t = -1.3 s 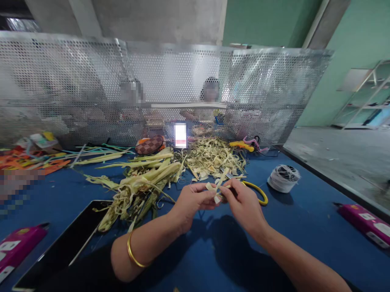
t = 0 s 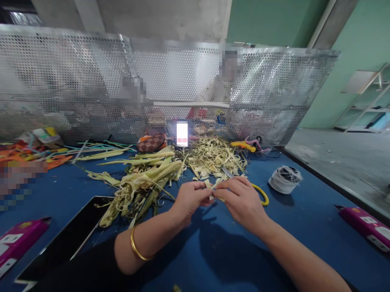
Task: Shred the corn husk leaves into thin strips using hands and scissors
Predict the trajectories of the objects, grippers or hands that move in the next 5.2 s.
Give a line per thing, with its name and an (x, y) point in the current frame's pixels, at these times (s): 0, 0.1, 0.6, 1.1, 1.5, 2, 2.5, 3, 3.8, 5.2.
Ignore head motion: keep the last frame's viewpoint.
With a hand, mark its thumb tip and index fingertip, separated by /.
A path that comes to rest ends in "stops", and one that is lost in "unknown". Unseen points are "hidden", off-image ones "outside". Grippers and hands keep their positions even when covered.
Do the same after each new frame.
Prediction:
left hand: (217, 191)/(216, 191) (218, 194)/(216, 194) (222, 198)/(223, 197) (213, 189)/(208, 183) (216, 189)/(213, 186) (220, 194)/(214, 188) (216, 195)/(214, 190) (217, 197)/(215, 193) (217, 197)/(216, 195) (215, 194)/(213, 192)
right hand: (223, 192)/(213, 196) (221, 191)/(216, 196) (220, 190)/(227, 198) (217, 190)/(221, 189) (222, 187)/(219, 189) (222, 184)/(221, 186) (218, 192)/(221, 194) (220, 195)/(221, 196) stops

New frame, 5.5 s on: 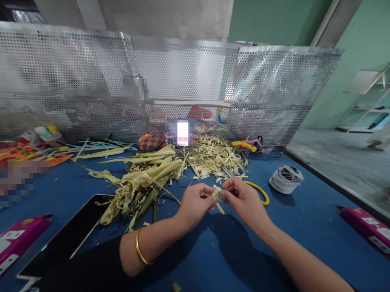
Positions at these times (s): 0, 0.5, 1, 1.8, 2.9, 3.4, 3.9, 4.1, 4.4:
star-shaped bundle of corn husk strips: (218, 195) (221, 206) (225, 209) (214, 196) (208, 189) (207, 187) (210, 189) (210, 190) (206, 187)
left hand: (220, 198)/(216, 196) (221, 209)/(220, 206) (230, 214)/(226, 218) (225, 199)/(214, 206) (218, 193)/(216, 197) (219, 189)/(215, 193) (219, 185)/(215, 189) (219, 186)/(214, 188) (216, 183)/(213, 186)
right hand: (222, 192)/(222, 190) (220, 196)/(223, 202) (222, 187)/(225, 195) (218, 189)/(219, 195) (210, 211)/(202, 205) (213, 204)/(204, 198) (216, 218)/(204, 212) (214, 220)/(203, 214) (212, 212)/(202, 208)

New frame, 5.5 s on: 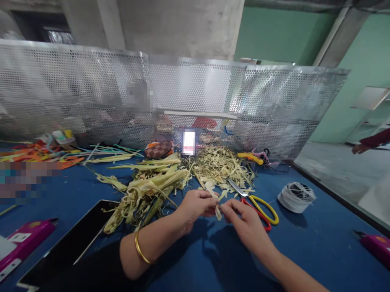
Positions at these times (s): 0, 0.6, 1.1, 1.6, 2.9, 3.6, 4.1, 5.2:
star-shaped bundle of corn husk strips: (218, 204) (221, 219) (226, 230) (222, 213) (220, 202) (218, 201) (219, 200) (227, 234)
left hand: (221, 201)/(221, 198) (228, 218)/(223, 224) (236, 231)/(228, 240) (233, 209)/(231, 219) (229, 206)/(226, 205) (223, 203)/(222, 200) (229, 202)/(222, 210) (237, 232)/(238, 241)
right hand: (221, 205)/(225, 218) (225, 203)/(226, 210) (225, 206)/(229, 215) (234, 193)/(231, 192) (221, 220)/(214, 220) (226, 206)/(227, 216) (224, 212)/(230, 226) (223, 211)/(228, 220)

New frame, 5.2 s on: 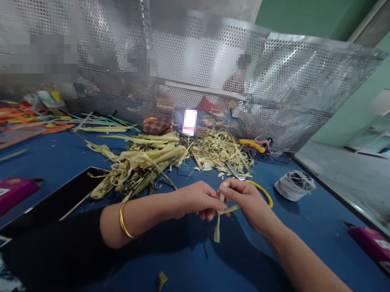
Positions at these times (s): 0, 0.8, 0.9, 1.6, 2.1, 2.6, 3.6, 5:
star-shaped bundle of corn husk strips: (220, 211) (216, 195) (217, 195) (211, 183) (210, 186) (212, 182) (216, 186) (213, 179)
left hand: (230, 210)/(230, 219) (226, 195)/(220, 202) (226, 196)/(223, 205) (223, 184)/(216, 191) (220, 186)/(212, 193) (224, 183)/(218, 184) (226, 183)/(221, 190) (220, 185)/(220, 186)
right hand: (219, 188)/(222, 198) (221, 181)/(227, 192) (223, 179)/(226, 189) (220, 190)/(224, 203) (221, 190)/(222, 200) (221, 186)/(221, 195) (224, 181)/(224, 185) (213, 199)/(200, 189)

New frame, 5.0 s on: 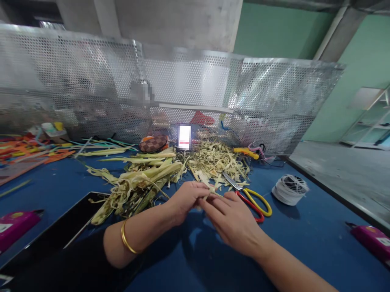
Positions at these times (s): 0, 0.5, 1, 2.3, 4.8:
star-shaped bundle of corn husk strips: (209, 192) (210, 198) (209, 192) (202, 205) (193, 203)
left hand: (216, 197)/(217, 198) (216, 200)/(218, 195) (214, 190)/(212, 191) (198, 205)/(204, 204) (166, 108)/(170, 112)
right hand: (211, 213)/(198, 203) (207, 222)/(199, 227) (215, 199)/(219, 209) (214, 200)/(215, 201) (217, 199)/(218, 204)

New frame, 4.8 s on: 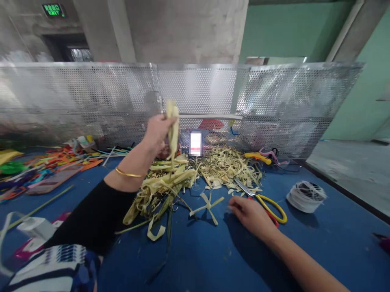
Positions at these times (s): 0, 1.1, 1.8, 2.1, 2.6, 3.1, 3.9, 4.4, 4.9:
pale corn husk with wispy tip: (172, 126) (222, 203) (216, 200) (215, 195) (235, 191) (235, 194) (222, 187) (220, 190) (219, 200)
yellow-green corn husk leaf: (173, 140) (194, 179) (195, 210) (195, 210) (199, 204) (184, 167) hidden hidden hidden
long narrow corn husk leaf: (128, 180) (128, 180) (128, 180) (128, 180) (128, 180) (128, 180) (128, 180) (133, 186) (144, 159)
left hand: (182, 123)/(184, 125) (205, 171)/(206, 174) (222, 185)/(218, 189) (223, 182)/(216, 187) (207, 198)/(200, 200) (188, 166)/(188, 167) (223, 190)/(221, 194) (132, 178)/(138, 178) (139, 159)/(134, 163)
right hand: (231, 205)/(231, 209) (227, 179)/(227, 176) (221, 184)/(221, 185) (222, 184)/(221, 184) (239, 174)/(239, 176) (234, 176)/(235, 180) (222, 183)/(224, 189) (224, 182)/(227, 188) (219, 193)/(227, 201)

